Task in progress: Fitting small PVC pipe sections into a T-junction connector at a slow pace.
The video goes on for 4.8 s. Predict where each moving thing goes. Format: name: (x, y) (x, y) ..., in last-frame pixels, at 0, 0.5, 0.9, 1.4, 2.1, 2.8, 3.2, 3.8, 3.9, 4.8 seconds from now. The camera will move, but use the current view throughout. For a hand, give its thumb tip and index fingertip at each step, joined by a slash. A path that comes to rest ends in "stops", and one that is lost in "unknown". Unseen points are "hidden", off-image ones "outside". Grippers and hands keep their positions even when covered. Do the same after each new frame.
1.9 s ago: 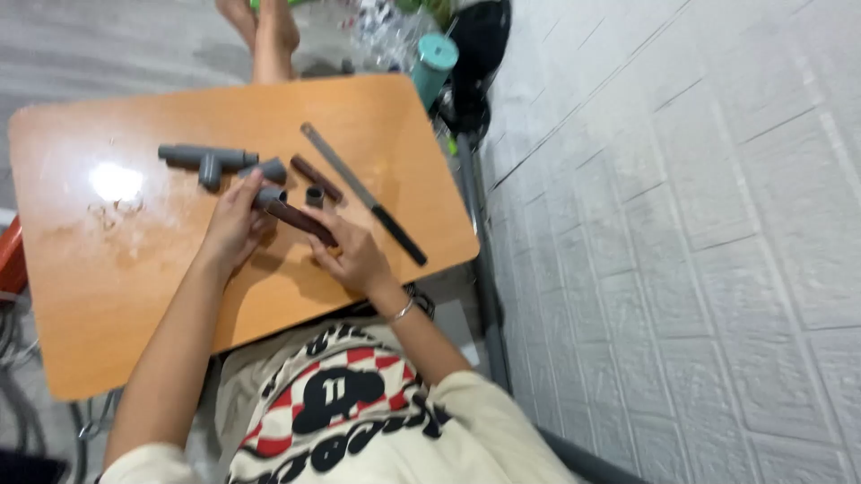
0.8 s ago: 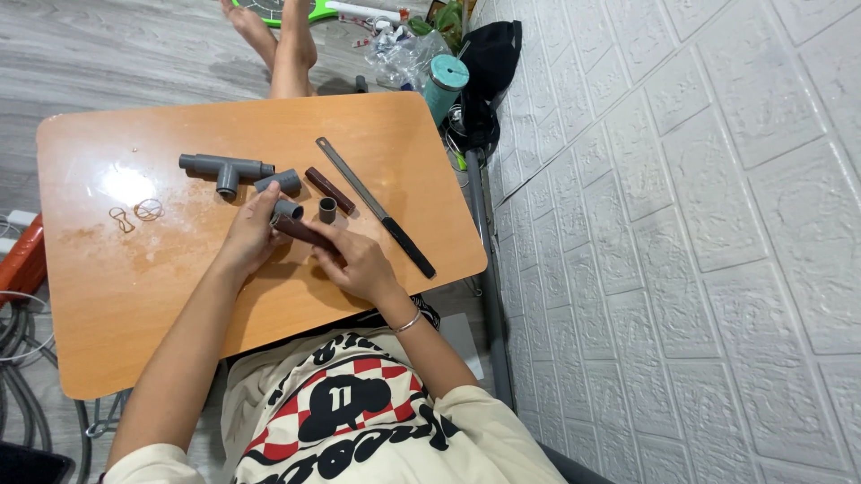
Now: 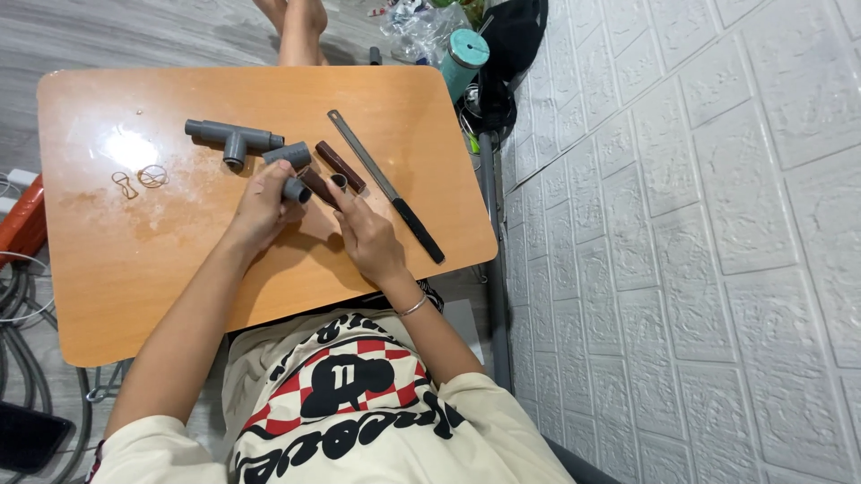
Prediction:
short gray PVC pipe: (293, 188) (280, 184) (281, 186) (286, 192) (287, 187) (287, 181) (288, 171) (314, 195) (312, 191) (314, 212)
folded brown sandpaper: (320, 188) (308, 196) (308, 201) (317, 203) (296, 216) (324, 201) (333, 213) (351, 214) stops
left hand: (282, 159)/(296, 177) (277, 159)/(292, 178) (277, 160)/(293, 179) (283, 166)/(299, 184) (277, 160)/(295, 177) (270, 159)/(294, 170) (290, 178)/(294, 155) (315, 201)/(319, 181) (314, 197)/(318, 178) (317, 193)/(327, 218)
right hand: (338, 214)/(329, 181) (332, 222)/(315, 192) (331, 226)/(317, 198) (338, 223)/(325, 192) (323, 235)/(306, 208) (334, 225)/(327, 192) (335, 226)/(327, 197) (341, 220)/(348, 193) (344, 220)/(357, 204) (357, 213)/(364, 194)

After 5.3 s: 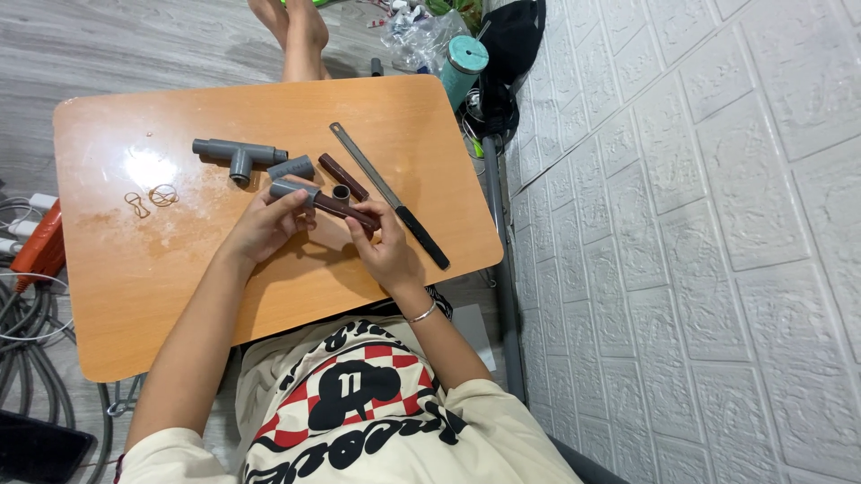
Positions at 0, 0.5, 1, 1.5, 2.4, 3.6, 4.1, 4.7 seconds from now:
short gray PVC pipe: (295, 192) (310, 202) (315, 194) (308, 202) (286, 185) (315, 206) (302, 206) (288, 185)
left hand: (299, 194)/(311, 187) (316, 211)/(324, 192) (306, 201)/(308, 180) (312, 196)/(311, 197) (295, 190)/(293, 170) (327, 216)/(326, 200) (293, 177)/(304, 199) (272, 167)/(284, 173)
right hand: (348, 219)/(354, 204) (336, 227)/(338, 212) (342, 223)/(345, 207) (347, 219)/(346, 203) (342, 223)/(338, 204) (354, 220)/(359, 202) (333, 229)/(332, 211) (360, 221)/(373, 208)

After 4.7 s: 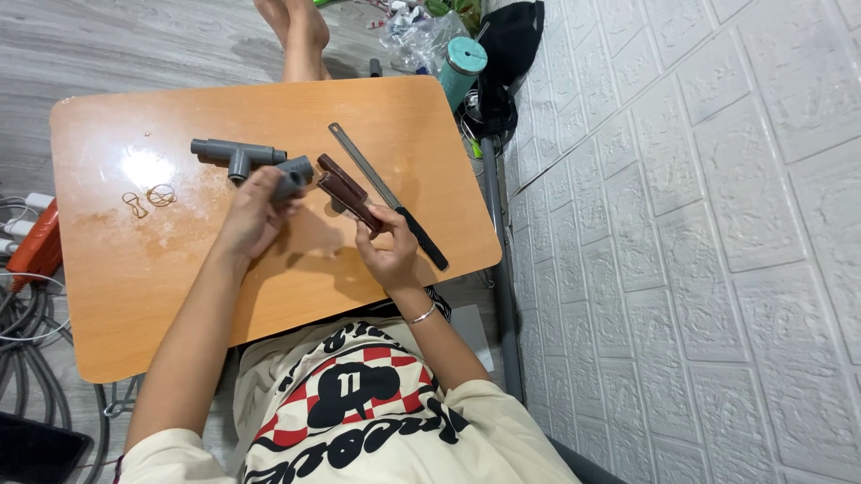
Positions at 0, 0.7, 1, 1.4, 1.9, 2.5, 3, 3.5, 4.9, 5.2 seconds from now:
short gray PVC pipe: (287, 184) (294, 196) (300, 193) (306, 192) (308, 196) (305, 193) (293, 180) (305, 189) (297, 186) (291, 178)
folded brown sandpaper: (350, 202) (341, 208) (345, 207) (340, 203) (338, 195) (338, 198) (335, 198) (338, 196) (336, 197) (327, 200)
left hand: (271, 167)/(282, 172) (304, 197)/(308, 180) (303, 192)/(311, 173) (298, 188)/(310, 170) (300, 188)/(313, 172) (293, 184)/(309, 168) (274, 172)/(293, 157) (295, 185)/(305, 165) (286, 181)/(296, 162) (276, 176)/(286, 157)
right hand: (358, 221)/(372, 207) (355, 225)/(344, 198) (353, 222)/(344, 194) (349, 222)/(340, 188) (349, 218)/(342, 183) (345, 220)/(338, 185) (343, 220)/(337, 190) (346, 218)/(341, 184) (341, 218)/(332, 185) (340, 222)/(328, 193)

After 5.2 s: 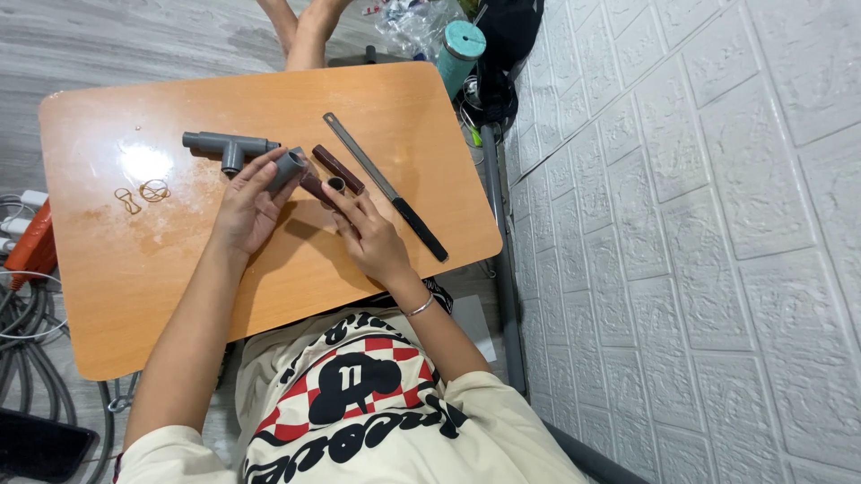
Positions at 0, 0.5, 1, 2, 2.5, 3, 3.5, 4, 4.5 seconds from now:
short gray PVC pipe: (285, 169) (289, 188) (290, 187) (284, 190) (276, 182) (284, 192) (277, 181) (283, 190) (276, 184)
left hand: (270, 168)/(280, 148) (301, 190)/(303, 170) (294, 184)/(300, 166) (302, 190)/(302, 168) (294, 182)/(288, 161) (311, 201)/(300, 175) (301, 187)/(288, 159) (304, 198)/(297, 171) (276, 176)/(279, 160)

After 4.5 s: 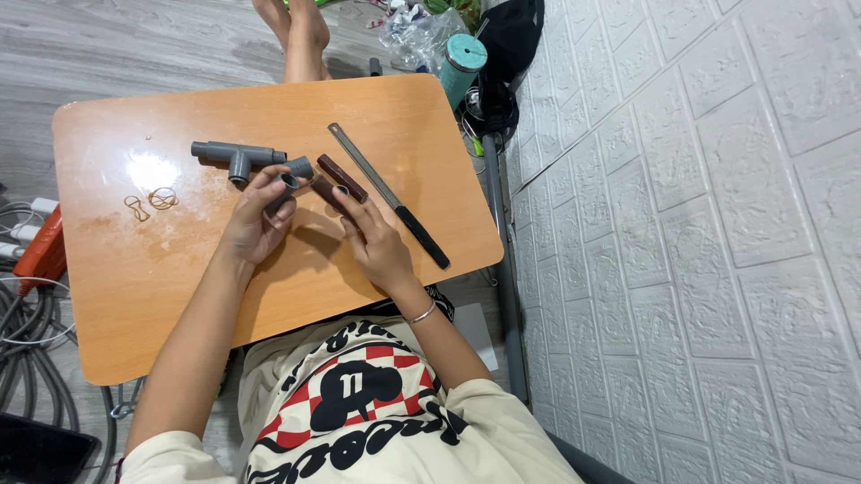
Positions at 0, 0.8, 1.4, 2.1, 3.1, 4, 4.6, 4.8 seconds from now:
short gray PVC pipe: (280, 192) (294, 200) (289, 195) (316, 192) (332, 206) stops
short gray PVC pipe: (342, 192) (342, 192) (342, 192) (342, 192) (300, 182) (310, 196) (297, 188) (298, 184)
folded brown sandpaper: (331, 196) (331, 198) (323, 206) (371, 191) (339, 205) (346, 210) (331, 207) (355, 192)
left hand: (280, 184)/(283, 168) (282, 174)/(301, 187) (275, 168)/(292, 185) (351, 216)/(340, 174) (281, 174)/(298, 163) (299, 180)/(302, 184) (283, 183)/(291, 169) (281, 185)/(288, 166)
right hand: (344, 221)/(335, 190) (344, 222)/(337, 189) (335, 228)/(325, 196) (372, 211)/(377, 175) (342, 222)/(337, 189) (345, 222)/(328, 200) (347, 220)/(343, 239) (367, 205)/(350, 212)

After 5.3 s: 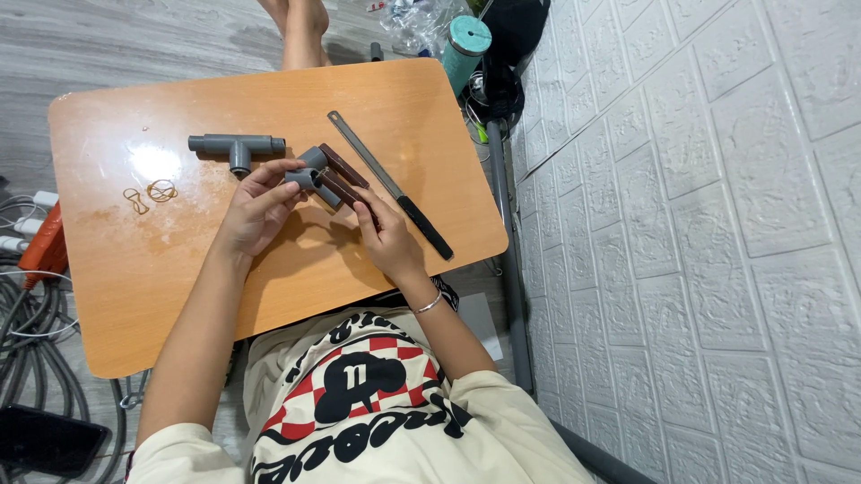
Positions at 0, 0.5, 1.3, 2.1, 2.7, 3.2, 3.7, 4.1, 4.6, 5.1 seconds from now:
short gray PVC pipe: (303, 179) (303, 191) (306, 185) (307, 190) (296, 194) (302, 186) (305, 196) (301, 184) stops
folded brown sandpaper: (344, 192) (341, 194) (343, 191) (341, 195) (356, 182) (354, 187) (338, 208) (338, 198) (348, 196) (330, 208)
left hand: (293, 187)/(295, 162) (286, 183)/(303, 176) (294, 191)/(296, 171) (297, 188)/(306, 172) (281, 170)/(303, 183) (287, 175)/(300, 169) (292, 179)/(309, 178) (292, 177)/(296, 166) (280, 169)/(294, 165) (283, 172)/(300, 170)
right hand: (358, 205)/(351, 187) (353, 210)/(345, 186) (358, 207)/(349, 185) (357, 207)/(348, 185) (372, 196)/(361, 174) (365, 200)/(358, 177) (349, 215)/(341, 194) (343, 209)/(341, 189) (350, 209)/(350, 186) (336, 219)/(330, 198)

